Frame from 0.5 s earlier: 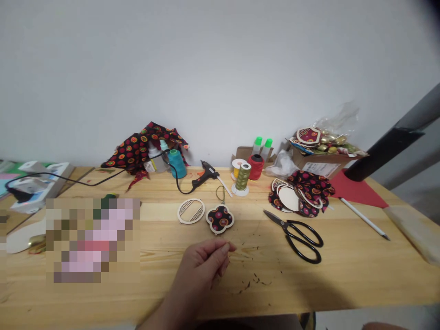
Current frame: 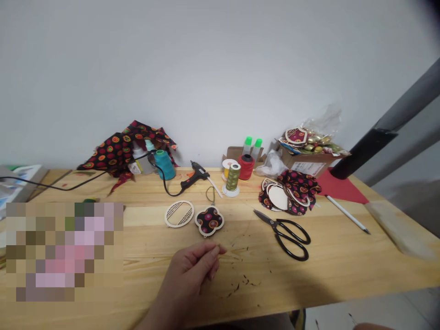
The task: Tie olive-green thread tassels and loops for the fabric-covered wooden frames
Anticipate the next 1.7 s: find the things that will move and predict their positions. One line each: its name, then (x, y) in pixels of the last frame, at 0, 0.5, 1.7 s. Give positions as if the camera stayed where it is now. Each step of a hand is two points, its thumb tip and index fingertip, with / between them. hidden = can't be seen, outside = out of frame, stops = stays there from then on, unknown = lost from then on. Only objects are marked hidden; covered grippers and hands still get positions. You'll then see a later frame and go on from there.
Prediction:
olive-green thread strand: (225, 251) (222, 247) (216, 248)

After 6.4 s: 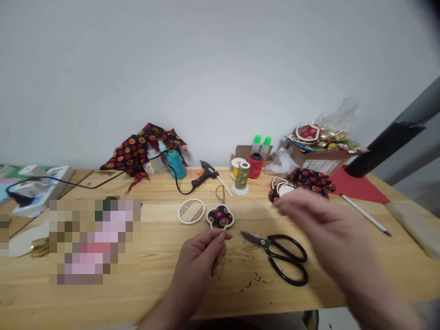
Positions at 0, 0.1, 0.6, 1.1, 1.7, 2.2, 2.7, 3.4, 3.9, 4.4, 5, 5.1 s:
black scissors: (278, 254) (278, 254) (278, 254) (278, 254) (274, 252) (284, 256) (267, 262) (284, 227) (305, 240) stops
flower-shaped fabric-covered wooden frame: (220, 218) (220, 218) (220, 218) (220, 218) (220, 218) (220, 218) (220, 218) (220, 218) (218, 219) (233, 216) stops
olive-green thread strand: (227, 238) (227, 238) (228, 243) (234, 246) (222, 252) (225, 249) (227, 245) (223, 250) (222, 251) (226, 245) stops
left hand: (228, 233)/(232, 238) (230, 234)/(233, 241) (233, 241)/(231, 264) (236, 243)/(237, 259) (224, 229)/(221, 239) (226, 226)/(225, 236) (235, 229)/(229, 244) (223, 225)/(216, 238) (222, 229)/(217, 242) (230, 223)/(225, 237) (221, 225)/(224, 237) (222, 223)/(226, 234)
right hand: (276, 209)/(269, 210) (247, 227)/(240, 224) (231, 238)/(229, 245) (235, 234)/(235, 246) (295, 260)/(277, 242) (305, 267)/(285, 245) (294, 276)/(267, 249) (296, 236)/(279, 220) (234, 225)/(212, 224) (249, 219)/(233, 207) (236, 244)/(231, 251) (246, 233)/(242, 239)

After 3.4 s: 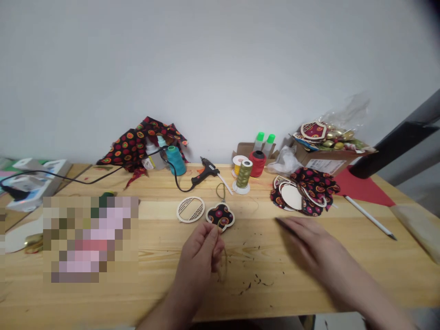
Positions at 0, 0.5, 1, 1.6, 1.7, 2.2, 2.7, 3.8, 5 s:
black scissors: (287, 230) (313, 247) stops
flower-shaped fabric-covered wooden frame: (220, 216) (217, 218) (234, 216) stops
olive-green thread strand: (223, 252) (222, 253) (226, 248) (223, 249) (224, 249) (225, 244) (228, 247) (231, 247) (237, 248)
left hand: (223, 226)/(216, 239) (223, 231)/(217, 244) (231, 224)/(225, 238) (222, 226)/(224, 238) (222, 224)/(227, 235) (228, 229)/(230, 240) (229, 231)/(223, 240) (234, 233)/(233, 244) (241, 242)/(238, 258)
right hand: (298, 238)/(281, 221) (234, 225)/(212, 223) (250, 219)/(234, 207) (237, 246)/(232, 253) (248, 235)/(243, 241) (233, 252)/(226, 260) (236, 249)/(227, 252) (235, 247)/(236, 249) (234, 248)/(230, 237)

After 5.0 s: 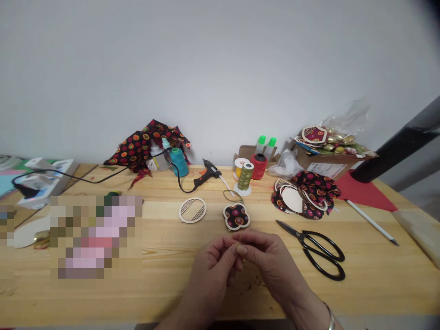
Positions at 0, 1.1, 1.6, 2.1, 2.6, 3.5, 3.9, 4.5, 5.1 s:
olive-green thread strand: (239, 247) (249, 247) (260, 256) (268, 250) (248, 258) (229, 256) (227, 242) (221, 231) (240, 202)
left hand: (242, 242)/(239, 258) (246, 253)/(250, 267) (247, 253)/(256, 259) (224, 237)/(230, 229) (250, 258)/(261, 242) (227, 242)/(230, 240) (222, 238)/(219, 237) (199, 239)/(190, 250) (193, 228)/(180, 211)
right hand: (235, 248)/(232, 237) (250, 238)/(255, 245) (274, 248)/(279, 256) (284, 236)/(288, 246) (247, 249)/(249, 255) (228, 266)/(217, 239) (232, 243)/(227, 245) (249, 210)/(248, 217) (244, 199)/(244, 208)

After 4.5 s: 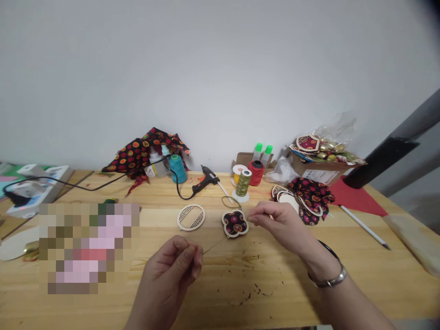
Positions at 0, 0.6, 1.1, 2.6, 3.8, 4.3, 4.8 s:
black scissors: (327, 252) (327, 252) (327, 252) (327, 252) (327, 252) (327, 252) (285, 238)
olive-green thread strand: (221, 238) (239, 209) (236, 215) (229, 196) (207, 241) (232, 250) (227, 254)
left hand: (200, 247)/(191, 258) (193, 236)/(180, 218) (193, 195)/(191, 185) (221, 215)/(224, 227) (208, 238)/(207, 251) (229, 249)/(226, 271) (226, 250)/(225, 264)
right hand: (249, 217)/(248, 225) (243, 207)/(243, 215) (240, 210)/(238, 218) (239, 171)/(236, 175) unknown

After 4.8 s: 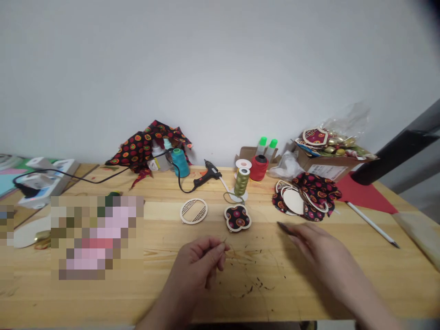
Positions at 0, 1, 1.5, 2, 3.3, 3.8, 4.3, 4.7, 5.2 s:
black scissors: (289, 233) (328, 267) (294, 276) (252, 287) hidden (261, 281) (332, 248) (336, 254) (318, 248)
olive-green thread strand: (229, 247) (230, 245) (226, 243) (225, 244) (228, 253) (229, 252) (216, 238) (189, 228) (203, 233)
left hand: (227, 244)/(227, 258) (231, 242)/(226, 250) (226, 239)/(223, 247) (225, 239)/(223, 253) (229, 248)/(231, 260) (230, 246)/(226, 264) (219, 237)/(219, 245) (192, 230)/(193, 234) (205, 236)/(205, 240)
right hand: (292, 234)/(283, 231) (310, 273)/(321, 285) unknown

